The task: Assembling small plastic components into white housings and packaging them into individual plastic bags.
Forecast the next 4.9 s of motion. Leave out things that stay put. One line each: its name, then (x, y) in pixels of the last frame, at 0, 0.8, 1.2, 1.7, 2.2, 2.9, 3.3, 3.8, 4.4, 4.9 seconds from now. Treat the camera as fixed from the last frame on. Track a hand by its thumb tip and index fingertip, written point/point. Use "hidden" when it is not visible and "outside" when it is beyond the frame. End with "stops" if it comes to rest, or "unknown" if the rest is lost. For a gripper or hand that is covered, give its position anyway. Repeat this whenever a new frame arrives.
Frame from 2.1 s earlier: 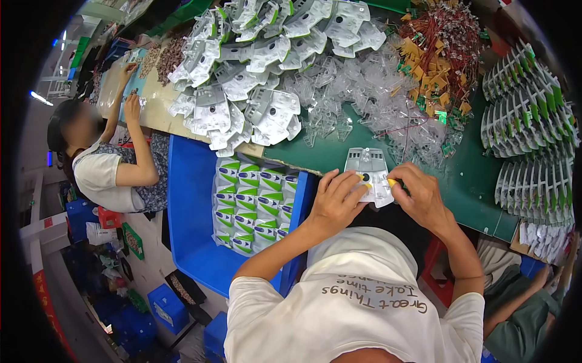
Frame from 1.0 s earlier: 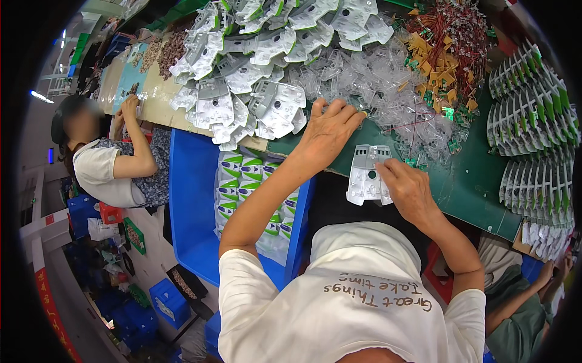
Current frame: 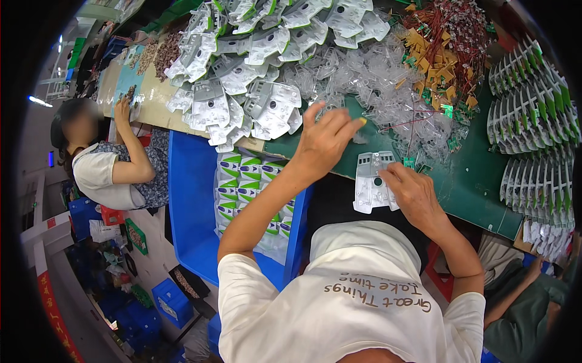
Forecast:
white and green plastic housing: (376, 181) (379, 183) (380, 183) (381, 183) (384, 183) (379, 184) (385, 183) hidden hidden (576, 183)
clear plastic insert: (359, 134) (377, 160) (378, 161) (381, 157) (381, 156) (375, 156) hidden hidden hidden hidden
green circuit board with red wires: hidden hidden hidden hidden (389, 208) (373, 192) (379, 192) hidden hidden hidden
left hand: (346, 138)/(356, 126) (364, 183)/(373, 170) (369, 182)/(377, 172) (372, 180)/(390, 155) (371, 180)/(391, 152) (363, 180)/(386, 150) (359, 165)/(371, 154) (387, 158)/(392, 153) (389, 164)/(394, 159) (390, 166)/(398, 161)
right hand: (394, 186)/(387, 172) (395, 183)/(388, 172) (394, 176)/(394, 171) (394, 195)/(397, 177) (396, 203)/(390, 192) (400, 203)/(396, 195) (412, 194)/(416, 185) unknown

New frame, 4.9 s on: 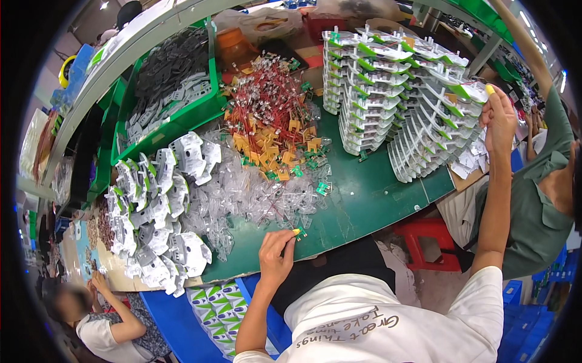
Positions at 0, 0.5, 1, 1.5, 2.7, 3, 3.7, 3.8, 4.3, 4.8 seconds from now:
white and green plastic housing: (189, 253) (189, 253) (189, 253) (189, 253) (189, 253) (189, 253) (187, 246) (188, 243) (236, 250) (268, 258)
green circuit board with red wires: hidden hidden (300, 169) (319, 187) (300, 220) (296, 225) hidden hidden hidden hidden
left hand: (292, 240)/(294, 233) (297, 238)/(296, 232) (298, 239)/(297, 233) (294, 231)/(292, 221) (293, 223)/(288, 215) (286, 227)/(292, 213) (205, 251)/(190, 239) (205, 248)/(191, 236) (258, 267)/(254, 255) (290, 273)/(278, 263)
right hand: (491, 91)/(486, 84) (329, 191)/(325, 185) (307, 164)/(304, 162) (316, 185)/(316, 183) (305, 220)/(298, 218) (299, 227)/(293, 225) (279, 61)/(259, 65) (275, 62)/(258, 68) (292, 188)/(288, 186) (282, 254)/(278, 250)

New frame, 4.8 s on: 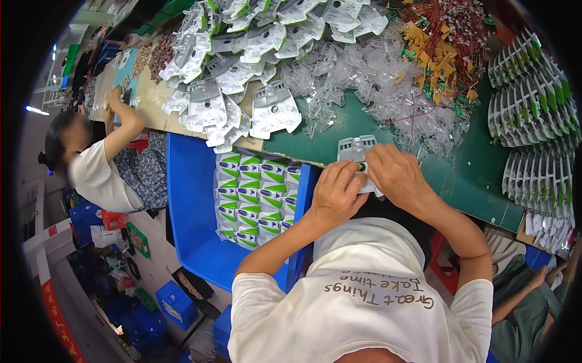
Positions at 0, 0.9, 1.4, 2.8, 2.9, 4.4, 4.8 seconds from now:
white and green plastic housing: (360, 165) (375, 175) (376, 175) (380, 178) (380, 178) (393, 185) (399, 175)
clear plastic insert: hidden (346, 150) (345, 149) (378, 152) (377, 152) (389, 164) hidden
green circuit board with red wires: hidden hidden hidden (401, 205) (401, 206) (382, 207) (394, 194)
left hand: (364, 192)/(363, 176) (337, 151)/(340, 142) (341, 167)/(343, 156) (367, 177)/(387, 151) (368, 177)/(387, 150) (377, 174)/(380, 182) (362, 169)/(370, 157)
right hand: (374, 170)/(374, 163) (394, 179)/(387, 166) (394, 179)/(385, 166) (400, 192)/(398, 180) (403, 195)/(398, 185) (419, 200)/(427, 194) (435, 195)/(443, 186)

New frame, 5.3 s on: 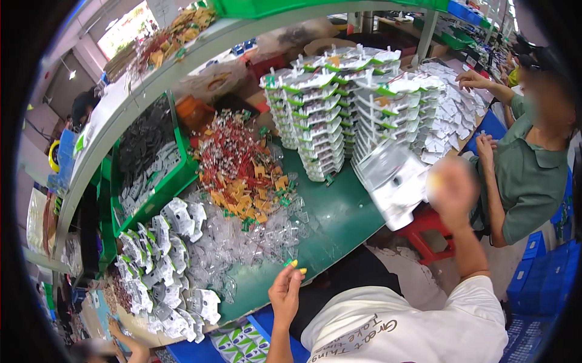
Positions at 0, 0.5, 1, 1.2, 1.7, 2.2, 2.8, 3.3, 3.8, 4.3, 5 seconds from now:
white and green plastic housing: (394, 183) (420, 74) (413, 75) hidden hidden hidden hidden hidden hidden hidden hidden
white and green plastic housing: (206, 305) (206, 305) (206, 305) (206, 305) (206, 305) (206, 305) (206, 305) (206, 305) (206, 305) (206, 305) (232, 301)
green circuit board with red wires: hidden hidden hidden hidden hidden hidden (265, 191) (278, 263) (280, 267) (287, 289) hidden
left hand: (297, 275)/(294, 263) (304, 272)/(302, 263) (304, 276)/(301, 267) (308, 268)/(305, 260) (311, 270)/(308, 261) (311, 270)/(309, 263) (305, 266)/(294, 252) (268, 270)/(262, 257) (280, 272)/(272, 267) (283, 293)/(284, 280) (252, 312)/(247, 309)
right hand: (438, 178)/(439, 169) (445, 72)/(441, 65) (445, 63)/(439, 65) (469, 83)/(461, 75) (274, 226)/(270, 224) (267, 211)/(266, 210) (256, 178)/(253, 176) (288, 252)/(283, 250) (288, 268)/(279, 265) (290, 290)/(284, 291) (293, 272)/(290, 271)

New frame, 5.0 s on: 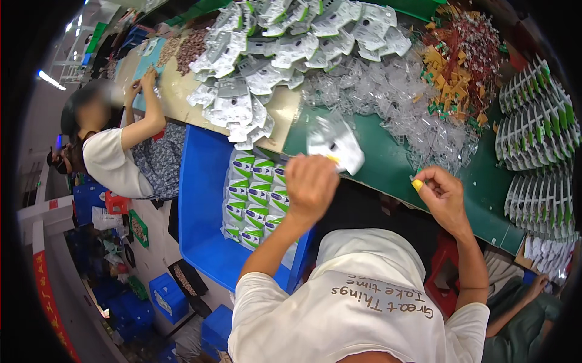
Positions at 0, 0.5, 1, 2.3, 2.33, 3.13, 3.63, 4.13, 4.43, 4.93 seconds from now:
white and green plastic housing: (334, 145) (376, 178) (381, 189) (387, 191) (387, 191) (389, 192) (390, 191) (390, 191) (389, 190) (386, 197)
clear plastic insert: hidden hidden hidden (367, 140) (367, 141) (384, 172) (388, 167) (389, 167) (387, 164) hidden
green circuit board with red wires: hidden hidden hidden hidden hidden hidden hidden (407, 218) (380, 204) (377, 210)
left hand: (331, 172)/(333, 165) (377, 206)/(378, 194) (341, 141)/(348, 129) (354, 164)/(360, 143) (353, 164)/(362, 145) (376, 192)/(384, 180) (379, 187)/(387, 168) (373, 190)/(401, 171) (377, 187)/(397, 166) (368, 181)/(378, 170)
right hand: (417, 186)/(415, 182) (388, 185)/(388, 179) (398, 195)/(390, 182) (403, 193)/(397, 183) (403, 193)/(397, 183) (402, 190)/(399, 183) (400, 206)/(403, 184) (413, 210)/(408, 201) (401, 213)/(393, 206) (407, 209)/(410, 199)

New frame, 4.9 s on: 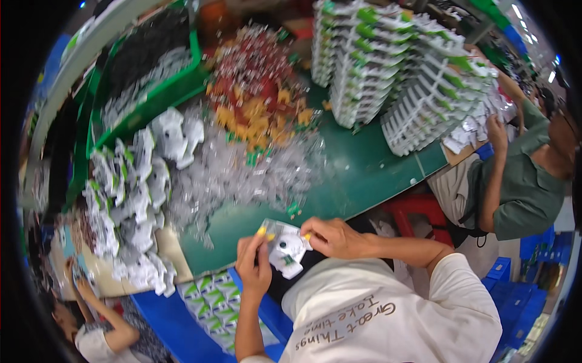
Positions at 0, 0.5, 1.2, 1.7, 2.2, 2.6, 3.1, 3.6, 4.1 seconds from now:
white and green plastic housing: (285, 247) (371, 155) (373, 147) stops
white and green plastic housing: hidden hidden hidden hidden hidden hidden (100, 165) (101, 165) (171, 194)
green circuit board with red wires: (287, 260) (377, 170) hidden hidden hidden hidden hidden hidden hidden
green circuit board with red wires: hidden hidden (303, 123) (300, 128) (304, 209) (301, 210) (295, 216) hidden hidden
left hand: (264, 246)/(261, 234) (286, 227)/(284, 218) (291, 224)/(290, 219) (289, 226)/(288, 221) (301, 213)/(297, 203) (300, 215)/(293, 207) (294, 218)/(294, 205) (116, 160)/(102, 158) (196, 216)/(186, 205)
right hand: (311, 238)/(305, 230) (397, 163)/(397, 156) (329, 159)/(324, 153) (318, 143)/(314, 137) (320, 206)/(312, 203) (314, 210)/(308, 205) (304, 214)/(297, 213) (307, 198)/(305, 194) (311, 202)/(309, 200)

